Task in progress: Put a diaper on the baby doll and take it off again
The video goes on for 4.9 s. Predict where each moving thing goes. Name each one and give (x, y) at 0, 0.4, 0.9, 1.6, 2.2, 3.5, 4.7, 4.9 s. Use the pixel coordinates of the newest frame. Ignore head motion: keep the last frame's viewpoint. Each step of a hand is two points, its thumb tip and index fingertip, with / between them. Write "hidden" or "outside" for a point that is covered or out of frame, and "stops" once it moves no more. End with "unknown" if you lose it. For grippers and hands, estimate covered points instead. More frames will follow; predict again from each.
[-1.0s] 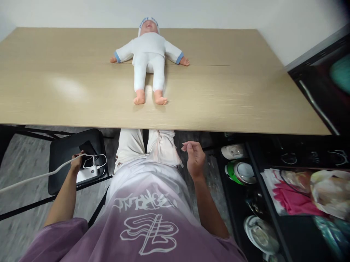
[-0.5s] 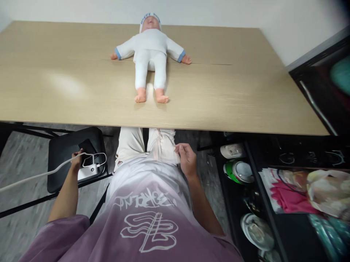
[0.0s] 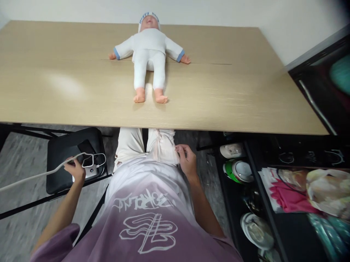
baby doll in white outfit: (149, 49) (149, 49) (149, 49) (149, 49) (149, 49) (149, 48) (155, 41) (154, 42)
white disposable diaper: (164, 146) (164, 146) (163, 147) (149, 133) (147, 135) (142, 120) (146, 89) (147, 86)
left hand: (78, 154)/(75, 155) (122, 173)/(116, 171) (166, 144)/(163, 144) (146, 151)/(144, 145) (143, 149)/(142, 147) (156, 94)/(162, 94) (163, 33)/(167, 17) (163, 34)/(166, 19)
right hand: (180, 146)/(176, 148) (180, 147)/(179, 146) (168, 147)/(170, 146) (161, 154)/(160, 146) (154, 135)/(154, 119) (135, 123)/(136, 108) unknown

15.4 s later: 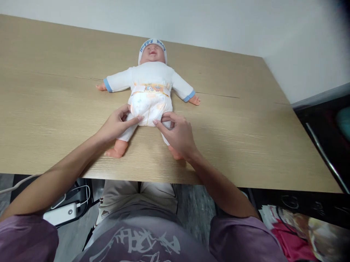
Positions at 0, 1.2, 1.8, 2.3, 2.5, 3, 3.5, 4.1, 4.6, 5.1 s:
baby doll in white outfit: (150, 92) (150, 92) (150, 92) (150, 92) (150, 92) (151, 91) outside (153, 239) outside outside
white disposable diaper: (149, 104) (150, 106) (150, 106) (150, 106) (150, 106) (151, 107) (201, 261) (165, 228) (170, 233) (169, 250)
left hand: (144, 117)/(141, 114) (147, 111)/(145, 116) (141, 111)/(136, 110) (126, 107)/(121, 102) (122, 94)/(115, 83) (135, 87)/(124, 81) (125, 244)/(126, 227) (120, 241)/(114, 222) (163, 246)/(167, 228) outside
right hand: (153, 120)/(158, 121) (152, 118)/(152, 119) (157, 122)/(161, 121) (169, 125)/(167, 118) (178, 105)/(181, 98) (171, 86)/(172, 83) (200, 201)/(182, 187) (164, 191)/(159, 182) (173, 192)/(172, 192) (165, 235)/(165, 235)

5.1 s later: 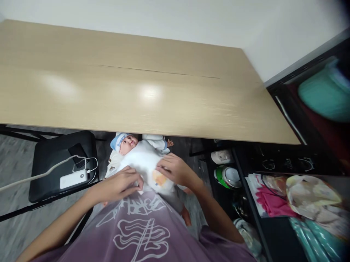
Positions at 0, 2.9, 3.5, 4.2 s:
baby doll in white outfit: (151, 171) (144, 172) (143, 173) (156, 185)
white disposable diaper: (161, 180) hidden (160, 143) hidden
left hand: (139, 188)/(141, 189) (158, 186)/(168, 179) (148, 189)/(155, 183) (114, 175)/(111, 167)

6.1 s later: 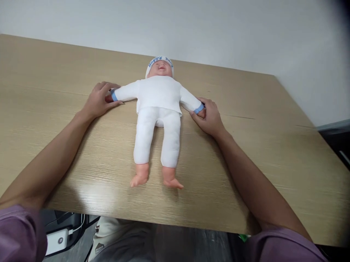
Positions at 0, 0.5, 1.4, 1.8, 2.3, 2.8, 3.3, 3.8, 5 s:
baby doll in white outfit: (159, 108) (159, 103) (158, 106) (158, 106) (158, 106) (158, 106) (158, 106) (158, 106) (169, 103)
white disposable diaper: (170, 244) (170, 244) (170, 244) (170, 244) outside outside outside (146, 218) (155, 166)
left hand: (125, 103)/(119, 88) (121, 96)/(114, 90) (111, 106)/(104, 91) unknown
right hand: (189, 112)/(194, 99) (194, 107)/(197, 97) (192, 127)/(203, 106) (191, 246)/(200, 249) outside/(179, 236) outside/(172, 261) (151, 249)/(154, 222) (137, 207)/(141, 178) (141, 139)/(143, 123)

